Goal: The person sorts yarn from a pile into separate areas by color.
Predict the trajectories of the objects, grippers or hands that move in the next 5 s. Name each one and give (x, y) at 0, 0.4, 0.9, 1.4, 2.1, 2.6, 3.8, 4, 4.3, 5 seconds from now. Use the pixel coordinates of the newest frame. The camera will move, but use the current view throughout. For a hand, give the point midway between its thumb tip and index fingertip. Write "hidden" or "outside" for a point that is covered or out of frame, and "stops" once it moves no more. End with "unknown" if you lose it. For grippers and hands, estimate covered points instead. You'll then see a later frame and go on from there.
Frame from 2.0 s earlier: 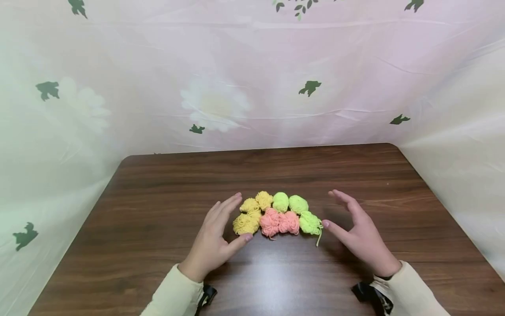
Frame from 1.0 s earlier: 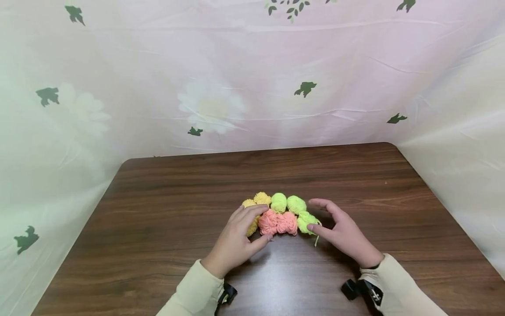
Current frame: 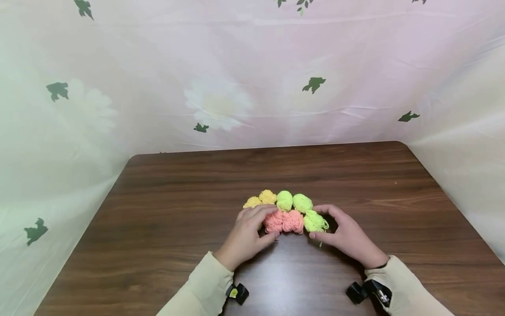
loosely wound lime green yarn bundle: (315, 221) (315, 221) (317, 220) (322, 215) (331, 210) (336, 208) (352, 198) (357, 194) (373, 186) (382, 183)
right hand: (316, 224) (317, 224) (320, 223) (326, 219) (335, 213) (342, 212) (362, 200) (369, 194) (383, 188) (391, 184)

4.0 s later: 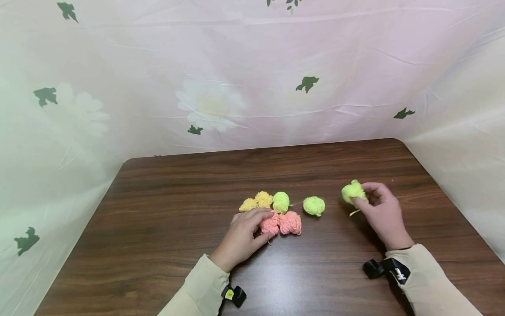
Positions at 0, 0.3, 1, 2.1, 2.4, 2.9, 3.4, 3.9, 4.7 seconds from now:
loosely wound lime green yarn bundle: (353, 193) (369, 186) (378, 181) (389, 184) (389, 185) stops
right hand: (365, 193) (379, 187) (387, 183) (399, 184) (398, 184) (402, 184) (405, 181) (401, 181) (383, 184)

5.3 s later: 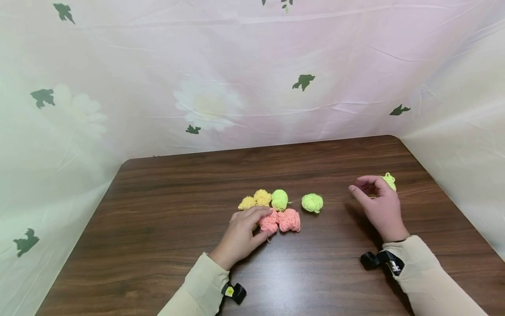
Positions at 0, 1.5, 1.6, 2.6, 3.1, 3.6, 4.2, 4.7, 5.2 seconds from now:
right hand: (361, 185) (327, 198) (325, 199) (319, 204) (317, 204) (318, 205) (321, 204) (324, 204) (327, 204)

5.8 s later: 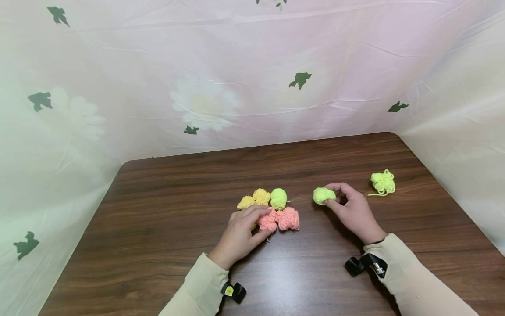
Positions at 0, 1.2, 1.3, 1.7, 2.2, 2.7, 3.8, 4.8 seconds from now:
oval lime green yarn ball: (324, 196) (340, 194) (341, 194) (346, 194) (355, 195) (363, 195) (378, 198) (387, 199)
right hand: (331, 197) (347, 192) (348, 193) (354, 193) (363, 194) (371, 194) (386, 196) (397, 198)

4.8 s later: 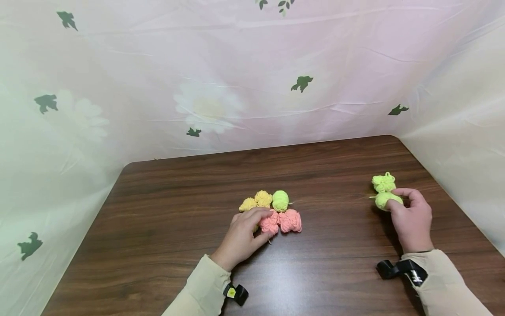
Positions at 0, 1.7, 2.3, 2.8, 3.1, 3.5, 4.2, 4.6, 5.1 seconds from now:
right hand: (398, 200) (396, 196) (400, 195) (403, 190) (398, 190) (386, 190) (363, 187) (349, 187) (330, 190)

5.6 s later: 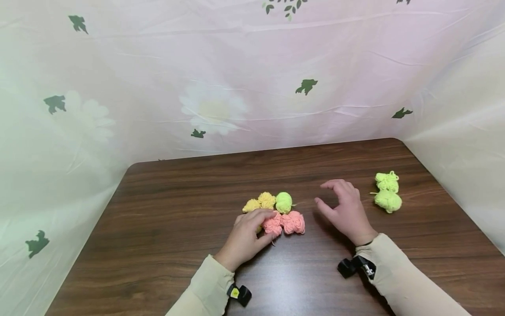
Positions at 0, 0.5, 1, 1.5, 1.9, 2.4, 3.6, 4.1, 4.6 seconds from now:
right hand: (325, 195) (317, 197) (313, 198) (306, 199) (296, 200) (289, 202) (289, 203) (293, 202) (296, 201)

